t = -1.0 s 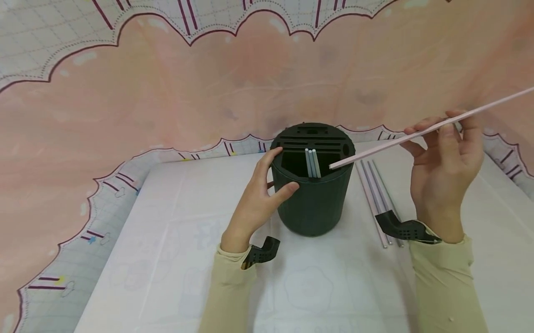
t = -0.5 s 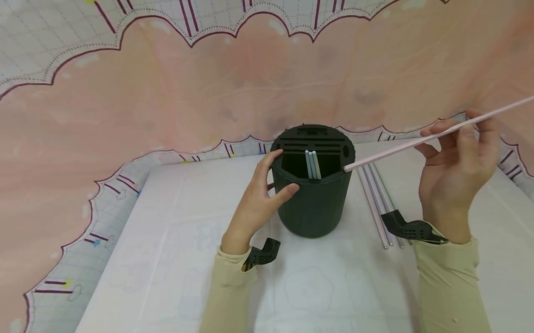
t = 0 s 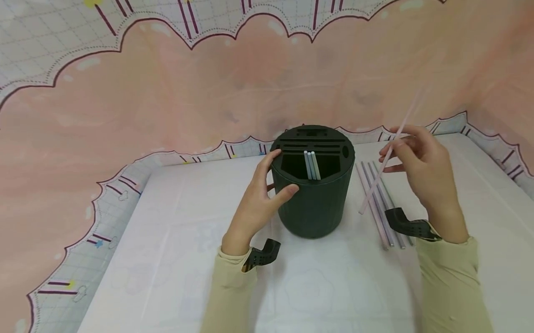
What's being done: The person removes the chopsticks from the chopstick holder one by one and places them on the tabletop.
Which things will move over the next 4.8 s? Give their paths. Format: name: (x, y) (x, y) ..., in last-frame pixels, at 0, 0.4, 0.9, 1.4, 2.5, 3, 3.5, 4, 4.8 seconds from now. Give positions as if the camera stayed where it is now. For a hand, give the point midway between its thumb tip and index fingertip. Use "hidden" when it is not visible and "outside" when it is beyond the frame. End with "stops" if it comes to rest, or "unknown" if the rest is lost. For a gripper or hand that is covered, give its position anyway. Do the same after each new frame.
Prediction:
pink chopstick: (395, 140) (368, 168) (367, 192) (366, 202) (364, 194) (369, 204) stops
right hand: (386, 135) (359, 153) (356, 173) (355, 184) (354, 183) (345, 169) (354, 145) (335, 154) (313, 177)

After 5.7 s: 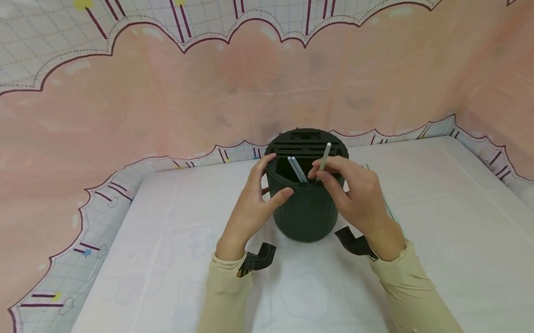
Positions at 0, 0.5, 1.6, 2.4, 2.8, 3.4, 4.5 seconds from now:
green chopstick: (323, 164) (326, 156) (413, 128) (431, 127) (448, 124) (407, 135) (405, 169)
right hand: (310, 171) (314, 158) (422, 116) (441, 111) (456, 111) (401, 129) (399, 159)

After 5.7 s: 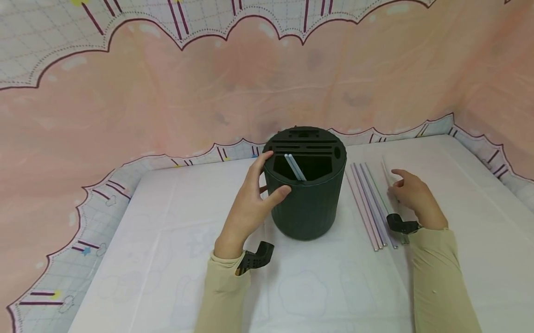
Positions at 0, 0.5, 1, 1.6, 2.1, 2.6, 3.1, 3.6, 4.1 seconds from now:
blue chopstick: (298, 167) (298, 167) (298, 167) (298, 167) (298, 167) (298, 167) (298, 167) (299, 167) (308, 159)
right hand: (386, 180) (378, 188) (376, 169) (366, 154) (359, 134) (342, 141) (311, 164) (296, 177) (301, 170)

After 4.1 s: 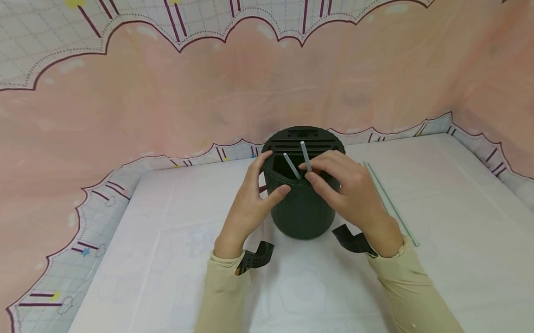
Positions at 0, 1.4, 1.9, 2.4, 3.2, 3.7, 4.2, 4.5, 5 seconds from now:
blue chopstick: (307, 161) (441, 140) (403, 135) (360, 172) (354, 212) (356, 210) (356, 210) (356, 214) (356, 214)
right hand: (300, 173) (457, 117) (392, 122) (353, 153) (343, 192) (347, 195) (347, 191) (344, 172) (348, 142)

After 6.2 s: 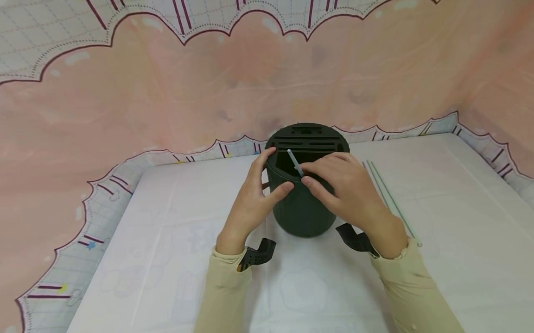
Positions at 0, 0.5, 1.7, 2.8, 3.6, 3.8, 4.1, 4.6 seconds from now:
blue chopstick: (296, 164) (317, 156) (435, 136) (365, 153) (351, 182) (352, 186) (354, 198) (356, 208)
right hand: (296, 174) (305, 167) (448, 119) (357, 142) (340, 160) (344, 161) (341, 164) (339, 184)

